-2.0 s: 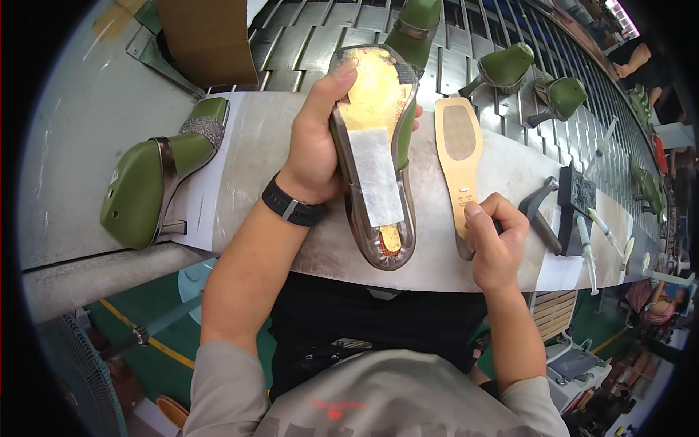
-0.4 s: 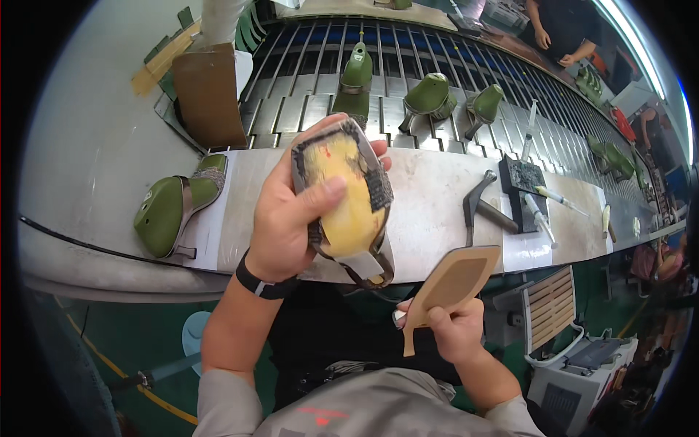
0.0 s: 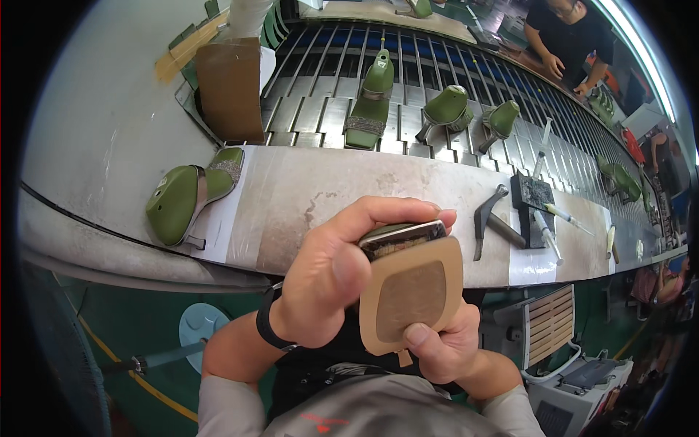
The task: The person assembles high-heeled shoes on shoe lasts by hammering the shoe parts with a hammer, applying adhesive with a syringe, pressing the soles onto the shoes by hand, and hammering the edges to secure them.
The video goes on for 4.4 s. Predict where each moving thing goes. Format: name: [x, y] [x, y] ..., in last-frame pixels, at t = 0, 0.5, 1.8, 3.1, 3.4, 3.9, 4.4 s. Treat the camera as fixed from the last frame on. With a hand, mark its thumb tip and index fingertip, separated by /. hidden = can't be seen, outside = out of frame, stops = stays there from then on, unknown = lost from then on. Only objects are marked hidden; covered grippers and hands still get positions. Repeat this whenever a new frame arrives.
high-heeled shoe on green last: [395, 235] [397, 249] [422, 243] [365, 281] [356, 277] [333, 227] [381, 235]
tan shoe sole: [411, 300] [409, 298] [469, 250] [365, 333] [343, 322] [381, 227] [418, 215]
left hand: [376, 261]/[418, 196] [423, 340]/[427, 225] [443, 151]/[474, 151] [346, 288]/[317, 268] [331, 270]/[308, 252] [366, 122]/[382, 104] [409, 110]/[420, 101]
right hand: [399, 322]/[392, 337] [401, 328]/[389, 336] [476, 243]/[438, 244] [364, 347]/[378, 350] [354, 334]/[371, 337] [398, 236]/[389, 258] [428, 219]/[402, 232]

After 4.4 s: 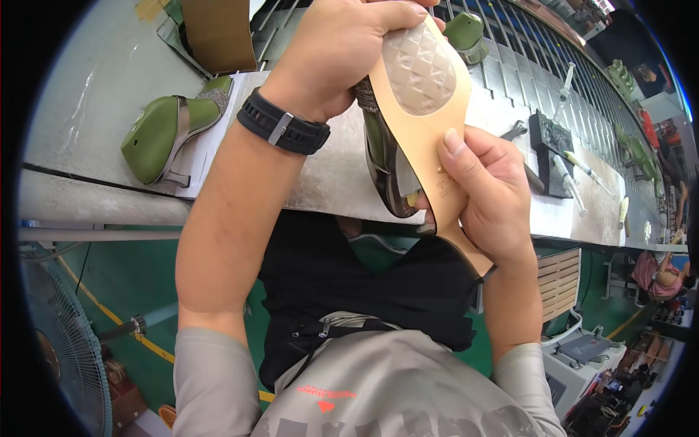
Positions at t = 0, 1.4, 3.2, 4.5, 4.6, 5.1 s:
high-heeled shoe on green last: [384, 153] [395, 192] [399, 171] stops
tan shoe sole: [431, 126] [414, 223] [432, 167] [434, 179] stops
left hand: [420, 7]/[433, 7] [404, 88]/[429, 129] [435, 69]/[436, 96] [451, 83]/[442, 101] [448, 82]/[441, 99] [445, 88]/[435, 96]
right hand: [445, 127]/[411, 146] [427, 194]/[435, 151] [431, 108]/[461, 124] [413, 125]/[418, 118] [418, 128]/[420, 122] [424, 152]/[422, 124]

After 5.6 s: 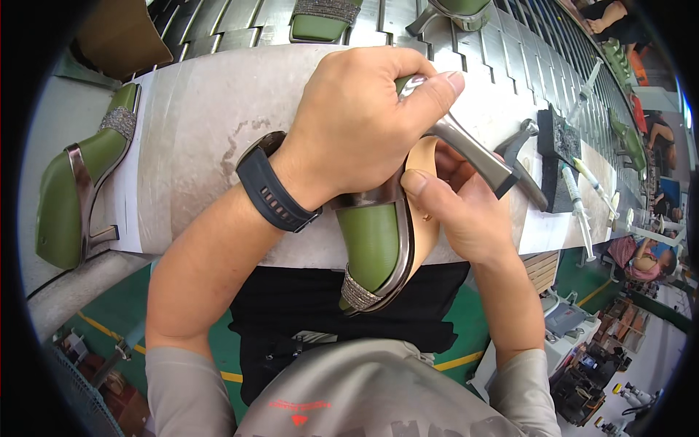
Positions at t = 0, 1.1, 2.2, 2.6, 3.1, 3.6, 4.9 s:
high-heeled shoe on green last: [374, 213] [362, 202] [385, 196] [388, 194] [395, 193] [396, 199] [419, 211]
tan shoe sole: [424, 219] [362, 229] [368, 238] [371, 244] [385, 244] [423, 210] [460, 167]
cobbler's hammer: [518, 158] [518, 158] [518, 158] [518, 158] [518, 158] [518, 158] [548, 217]
left hand: [450, 83]/[429, 85] [356, 260]/[342, 192] [365, 251]/[377, 184] [367, 256]/[380, 195] [380, 269]/[384, 204] [391, 220]/[373, 189] [397, 243]/[456, 140]
right hand: [406, 176]/[406, 134] [370, 238]/[384, 167] [388, 229]/[397, 161] [393, 237]/[400, 170] [411, 223]/[426, 157] [418, 202]/[430, 151] [545, 215]/[516, 183]

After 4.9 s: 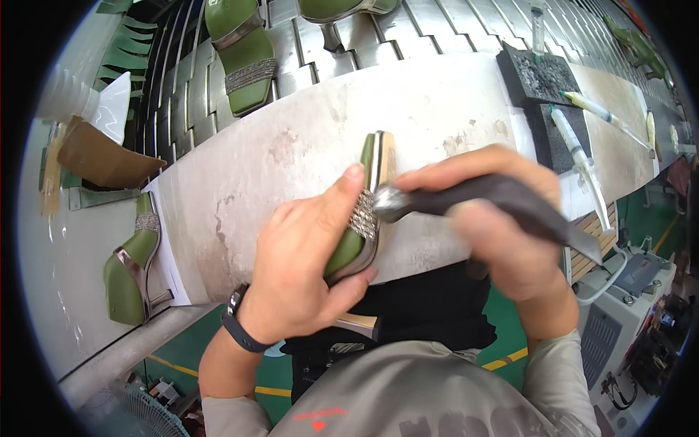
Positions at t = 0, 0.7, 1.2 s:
tan shoe sole: [388, 175] [389, 210] [387, 211]
cobbler's hammer: [486, 205] [476, 161] [424, 334]
right hand: [462, 211]/[435, 175] [430, 160]/[421, 143] [387, 314]/[392, 280]

